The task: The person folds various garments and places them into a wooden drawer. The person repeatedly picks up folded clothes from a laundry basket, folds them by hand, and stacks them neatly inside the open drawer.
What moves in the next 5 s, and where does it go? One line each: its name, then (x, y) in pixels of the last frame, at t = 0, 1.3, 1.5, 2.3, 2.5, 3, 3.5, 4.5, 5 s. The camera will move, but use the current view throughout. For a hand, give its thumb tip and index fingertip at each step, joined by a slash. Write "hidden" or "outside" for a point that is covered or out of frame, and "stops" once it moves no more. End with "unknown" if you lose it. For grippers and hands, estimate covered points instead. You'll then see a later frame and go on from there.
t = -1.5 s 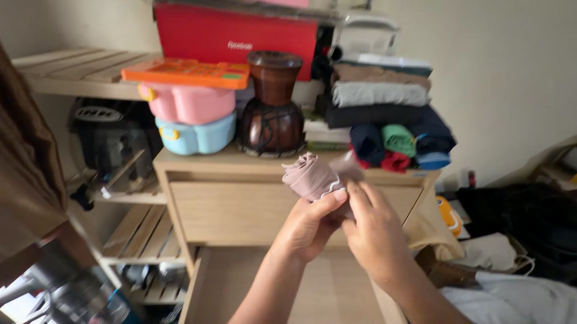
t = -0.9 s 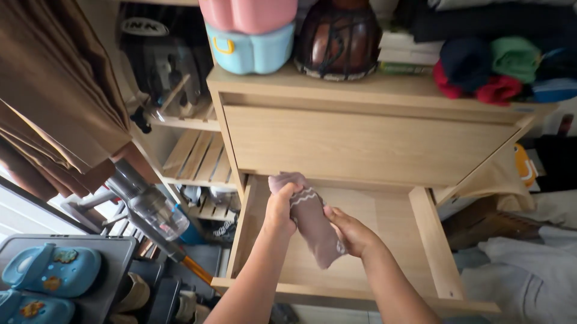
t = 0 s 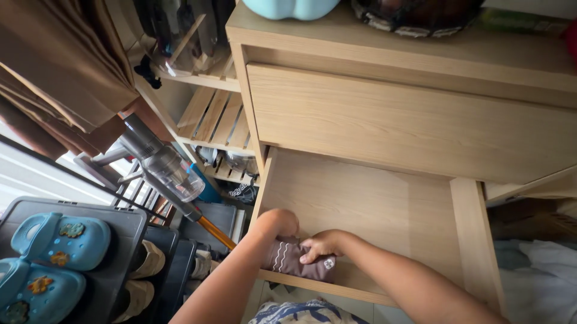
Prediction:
mauve rolled garment with white wavy trim: (296, 258) hidden hidden (312, 262) stops
light gray rolled garment: hidden outside outside (355, 154) (326, 178) (303, 221) (312, 238) stops
left hand: (290, 237)/(290, 236) outside outside (353, 132)/(351, 132) (313, 162)/(310, 158) (294, 213)/(300, 208) (300, 204)/(301, 202) (475, 140)/(487, 130) (463, 76)/(486, 72)
right hand: (302, 263)/(300, 254) outside outside (371, 186)/(377, 149) (345, 211)/(346, 191) (314, 234)/(311, 213) (310, 214)/(309, 199) outside outside

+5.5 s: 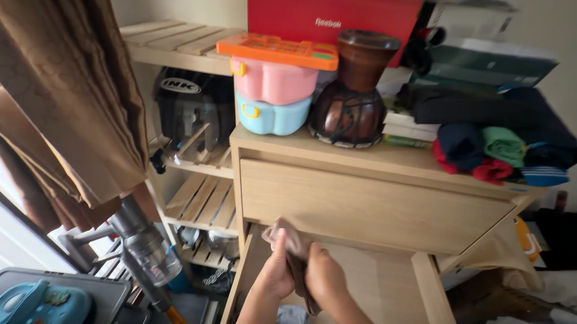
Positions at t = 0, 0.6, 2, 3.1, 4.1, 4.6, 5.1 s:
tan rolled garment: (296, 257) (293, 260) hidden (292, 297) stops
black rolled garment: (473, 108) (473, 108) (473, 108) (319, 263) (276, 277) hidden hidden
left hand: (285, 233)/(305, 236) (277, 248)/(278, 245) (351, 229)/(350, 229) (288, 276)/(285, 273) (271, 267)/(271, 270) (308, 241)/(306, 241) (304, 246)/(304, 246)
right hand: (311, 261)/(314, 252) (302, 278)/(302, 262) (423, 155)/(423, 153) (322, 272)/(320, 257) (289, 284)/(286, 267) (465, 100)/(467, 87) (471, 81)/(465, 72)

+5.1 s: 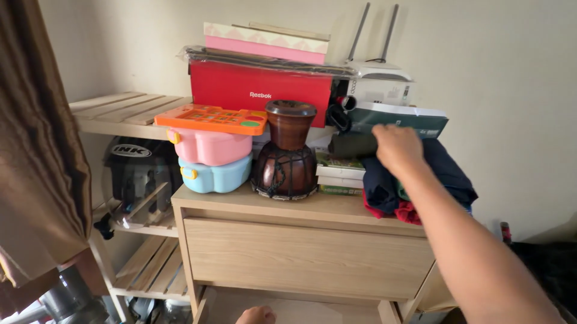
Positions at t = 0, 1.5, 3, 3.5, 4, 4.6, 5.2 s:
dark olive rolled garment: (361, 145) (257, 323) hidden hidden hidden hidden hidden
navy garment with bright blue striped trim: (449, 176) (449, 176) (449, 176) (432, 161) (505, 198) outside outside
left hand: (270, 314)/(271, 313) (242, 311)/(242, 303) (283, 299)/(280, 295) (304, 305)/(301, 305) (326, 302)/(332, 308) outside outside
right hand: (381, 140)/(376, 133) outside/(254, 318) (425, 152)/(438, 146) (426, 174)/(452, 161) (513, 201)/(514, 199) outside outside

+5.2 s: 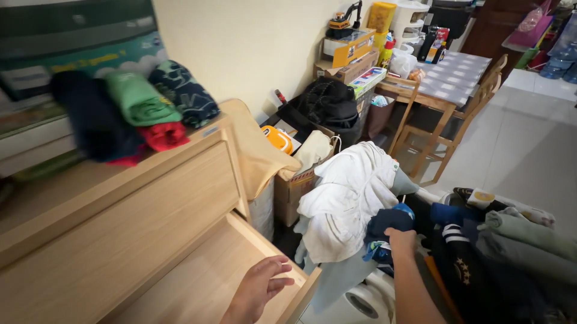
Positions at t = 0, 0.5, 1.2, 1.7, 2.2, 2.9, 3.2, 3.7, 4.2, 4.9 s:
green rolled garment: (142, 99) (142, 99) (142, 99) (152, 88) (171, 234) (153, 304) outside outside outside outside
plain navy rolled garment: (95, 117) (95, 117) (95, 117) (95, 117) (95, 117) (95, 117) (95, 117) (95, 117) (95, 117) (73, 89)
left hand: (274, 263)/(284, 261) (278, 265)/(284, 265) (203, 233)/(213, 223) (146, 275)/(157, 263) (129, 296)/(162, 273) outside outside outside outside outside
right hand: (385, 229)/(403, 232) (381, 238)/(386, 239) (156, 93)/(163, 80) (150, 88)/(166, 82) (189, 273)/(190, 224) (153, 303)/(141, 289) outside outside outside (62, 99)/(80, 64)

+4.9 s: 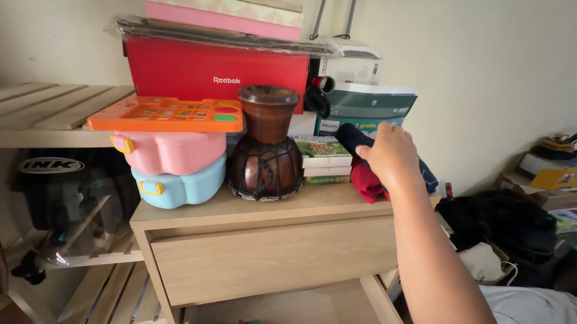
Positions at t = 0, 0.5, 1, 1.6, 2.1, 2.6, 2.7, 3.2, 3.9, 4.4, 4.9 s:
plain navy rolled garment: (361, 144) (388, 160) (331, 323) (221, 310) (223, 307) (234, 313) (238, 310) (224, 320) stops
navy garment with mint print: (427, 176) (427, 176) (427, 176) (427, 176) (427, 176) (427, 176) (427, 176) (399, 167) (412, 291) outside outside
left hand: (258, 323)/(245, 303) outside/(241, 313) outside/(239, 318) outside/(234, 323) (220, 317)/(221, 305) (221, 311)/(218, 313) (227, 309)/(222, 310) (238, 311)/(235, 316) (319, 323)/outside (257, 322)/outside outside
right hand: (359, 149)/(379, 134) (392, 160)/(381, 154) (339, 322)/(344, 313) (234, 315)/(226, 296) (232, 322)/(229, 310) (299, 283)/(295, 285) (350, 219)/(344, 214) (391, 165)/(411, 163) (417, 306)/(427, 277) outside outside

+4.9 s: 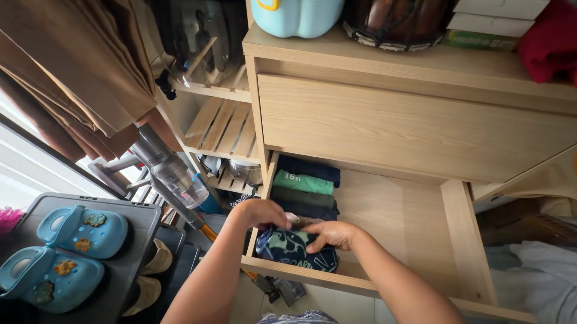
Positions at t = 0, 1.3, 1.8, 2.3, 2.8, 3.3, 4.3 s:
navy garment with mint print: (296, 250) hidden hidden (306, 256) (306, 256) (306, 256) hidden
bright red rolled garment: hidden (571, 57) outside (355, 191) (298, 225) (290, 225) hidden
dark red rolled garment: (548, 47) (548, 47) (548, 47) (548, 47) (548, 47) (548, 47) (562, 41)
left hand: (288, 223)/(287, 223) (311, 186)/(307, 183) (358, 192)/(364, 199) (349, 173)/(353, 171) (285, 192)/(287, 191) (275, 222)/(276, 219) (389, 167)/(393, 177)
right hand: (309, 252)/(295, 239) (570, 38)/outside outside (358, 197)/(360, 178) (301, 229)/(292, 218) (299, 230)/(289, 218) (569, 43)/(573, 30)

